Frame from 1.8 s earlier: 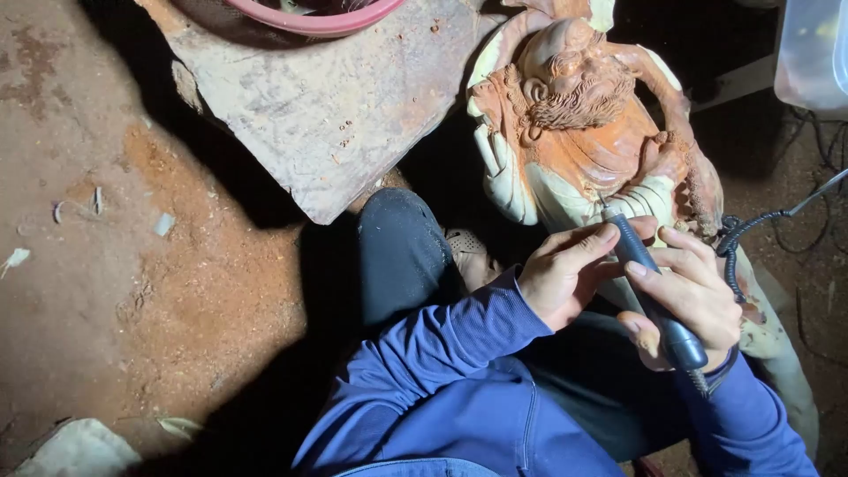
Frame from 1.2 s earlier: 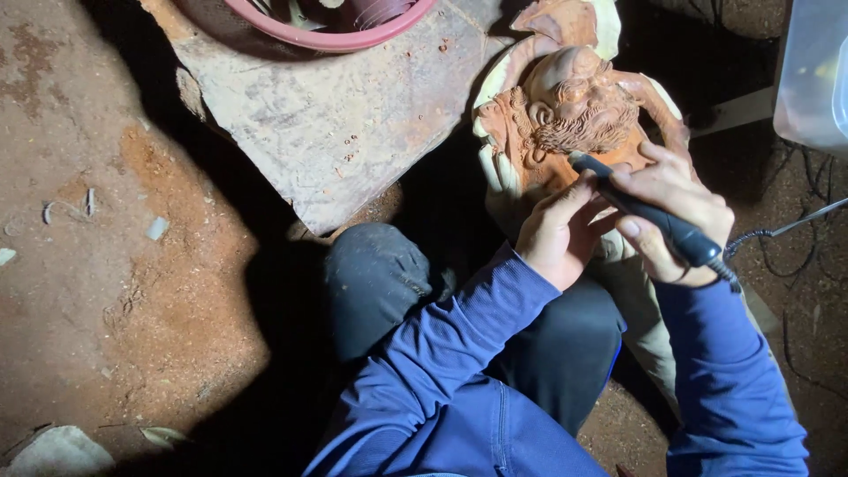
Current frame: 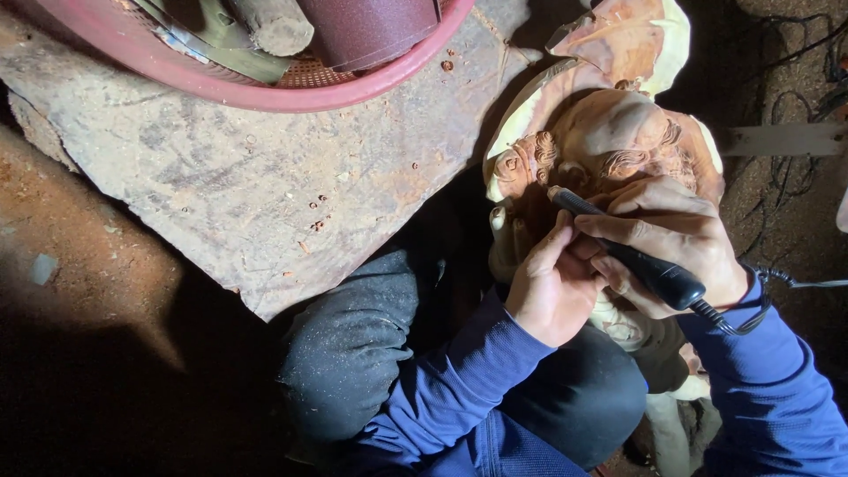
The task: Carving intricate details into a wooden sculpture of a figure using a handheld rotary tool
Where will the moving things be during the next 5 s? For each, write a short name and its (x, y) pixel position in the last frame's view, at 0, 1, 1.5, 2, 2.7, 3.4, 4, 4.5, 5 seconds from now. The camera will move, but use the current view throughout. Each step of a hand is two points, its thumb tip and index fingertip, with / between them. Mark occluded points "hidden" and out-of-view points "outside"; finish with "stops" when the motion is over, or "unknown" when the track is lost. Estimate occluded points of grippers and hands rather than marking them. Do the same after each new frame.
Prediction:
black corded rotary carving tool: (628, 248) (630, 246) (632, 256) (640, 273) (607, 269) (658, 264) (654, 243) (648, 250) (615, 267)
left hand: (563, 220)/(582, 221) (567, 220)/(588, 223) (567, 226)/(591, 221) (584, 244)/(613, 224) (563, 226)/(594, 229) (605, 241)/(631, 244) (596, 221)/(628, 223) (599, 225)/(633, 213) (571, 233)/(600, 239)
right hand: (598, 261)/(585, 225) (598, 252)/(589, 218) (599, 260)/(591, 228) (603, 277)/(602, 240) (575, 272)/(580, 236) (636, 290)/(633, 236) (626, 256)/(621, 220) (625, 265)/(620, 224) (589, 268)/(598, 232)

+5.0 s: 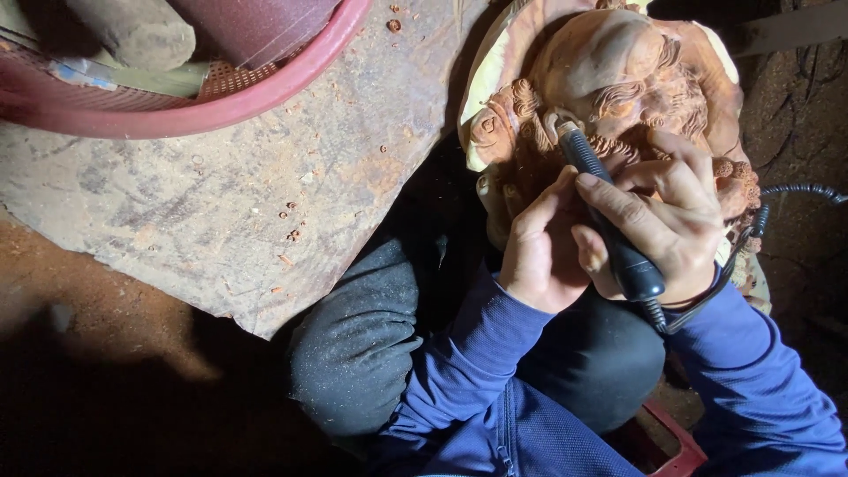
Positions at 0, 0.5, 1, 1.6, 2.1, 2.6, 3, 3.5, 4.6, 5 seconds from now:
black corded rotary carving tool: (610, 212) (599, 217) (614, 223) (627, 237) (634, 233) (635, 232) (676, 258) (691, 202) (685, 210) (653, 219)
left hand: (559, 178)/(593, 180) (557, 180)/(601, 172) (565, 193)/(598, 177) (587, 200)/(629, 191) (592, 196)/(636, 181) (590, 196)/(628, 181) (610, 215)/(648, 191) (606, 176)/(643, 173) (602, 175)/(645, 158) (584, 177)/(642, 157)
right hand: (577, 221)/(584, 177) (569, 225)/(580, 183) (586, 228)/(596, 188) (599, 243)/(607, 203) (605, 243)/(614, 200) (609, 241)/(617, 199) (647, 264)/(652, 223) (654, 198)/(649, 176) (647, 206)/(645, 178) (616, 214)/(622, 188)

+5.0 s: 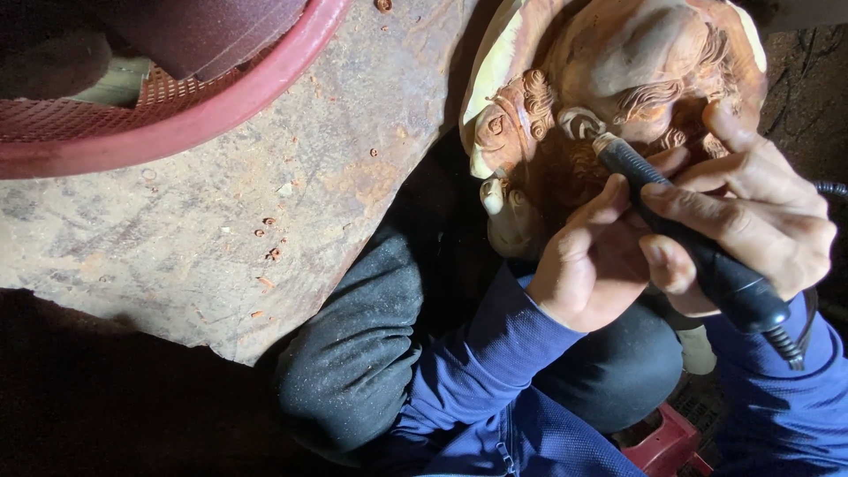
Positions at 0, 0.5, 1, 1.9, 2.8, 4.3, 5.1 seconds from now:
black corded rotary carving tool: (690, 233) (656, 240) (681, 257) (682, 234) (681, 224) (728, 347) (711, 342)
left hand: (611, 180)/(681, 158) (597, 185)/(646, 171) (607, 200)/(671, 189) (600, 190)/(663, 175) (603, 176)/(656, 183) (684, 283)/(703, 276) (643, 261)/(686, 257)
right hand: (649, 228)/(657, 197) (612, 239)/(629, 204) (638, 248)/(649, 221) (639, 242)/(635, 202) (633, 230)/(642, 194) (683, 365)/(713, 287) (650, 318)/(663, 264)

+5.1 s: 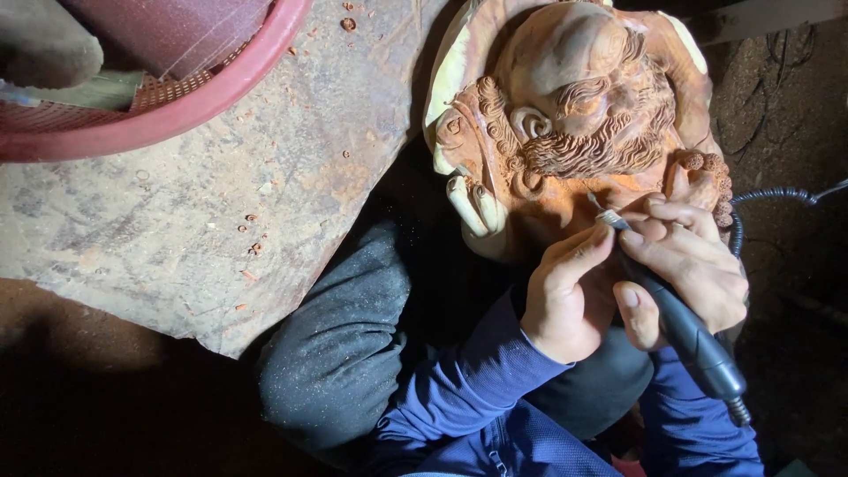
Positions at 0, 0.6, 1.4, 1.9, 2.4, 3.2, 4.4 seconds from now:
black corded rotary carving tool: (673, 307) (585, 282) (588, 279) (601, 276) (599, 283) (587, 276) (597, 285)
left hand: (605, 235)/(643, 228) (525, 210)/(567, 203) (536, 211)/(576, 200) (539, 213)/(571, 195) (539, 217)/(577, 208) (528, 215)/(562, 205) (538, 229)/(561, 204)
right hand: (615, 289)/(624, 238) (534, 248)/(543, 210) (536, 244)/(553, 209) (544, 251)/(559, 210) (545, 254)/(556, 216) (533, 254)/(540, 213) (541, 254)/(552, 216)

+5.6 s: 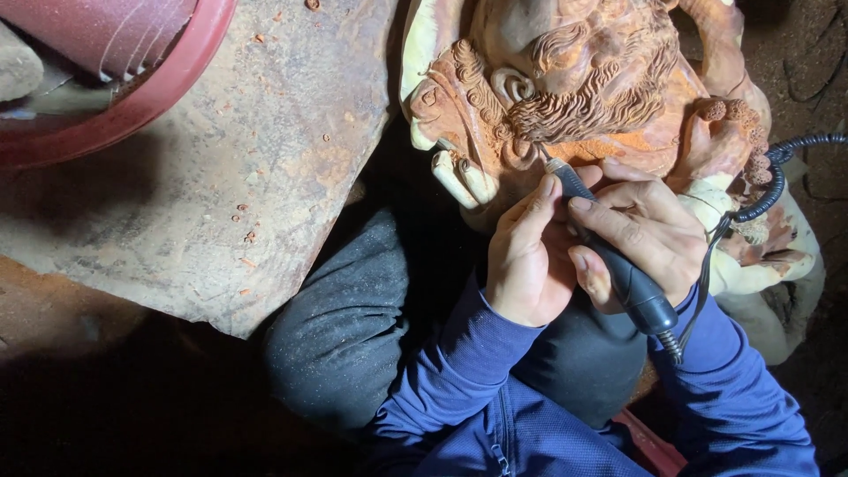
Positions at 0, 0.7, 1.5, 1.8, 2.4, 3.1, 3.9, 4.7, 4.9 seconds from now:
black corded rotary carving tool: (611, 249) (628, 241) (638, 237) (634, 247) (579, 255) (615, 316) (697, 399) (689, 395) (673, 388)
left hand: (545, 181)/(582, 175) (564, 182)/(605, 173) (578, 177)/(627, 167) (575, 186)/(631, 175) (517, 195)/(564, 175) (576, 278)/(621, 260) (693, 372)/(730, 372) (685, 358)/(695, 352) (671, 345)/(677, 335)
right hand: (571, 247)/(573, 207) (604, 281)/(608, 229) (622, 265)/(620, 222) (615, 276)/(615, 237) (563, 297)/(551, 257) (589, 339)/(588, 315) (651, 402)/(675, 385) (659, 421)/(684, 395) (650, 416)/(677, 394)

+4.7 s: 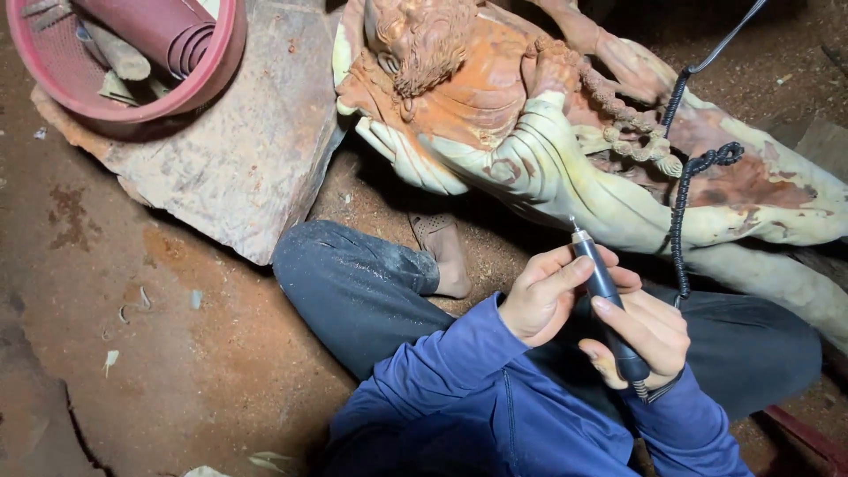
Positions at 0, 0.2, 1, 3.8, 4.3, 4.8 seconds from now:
black corded rotary carving tool: (608, 306) (592, 303) (504, 261) hidden hidden hidden
left hand: (586, 264)/(610, 262) (572, 255)/(602, 254) (450, 201)/(495, 195) (546, 316)/(539, 308) outside/(791, 475) outside
right hand: (579, 339)/(594, 303) (569, 335)/(578, 299) (712, 258)/outside unknown

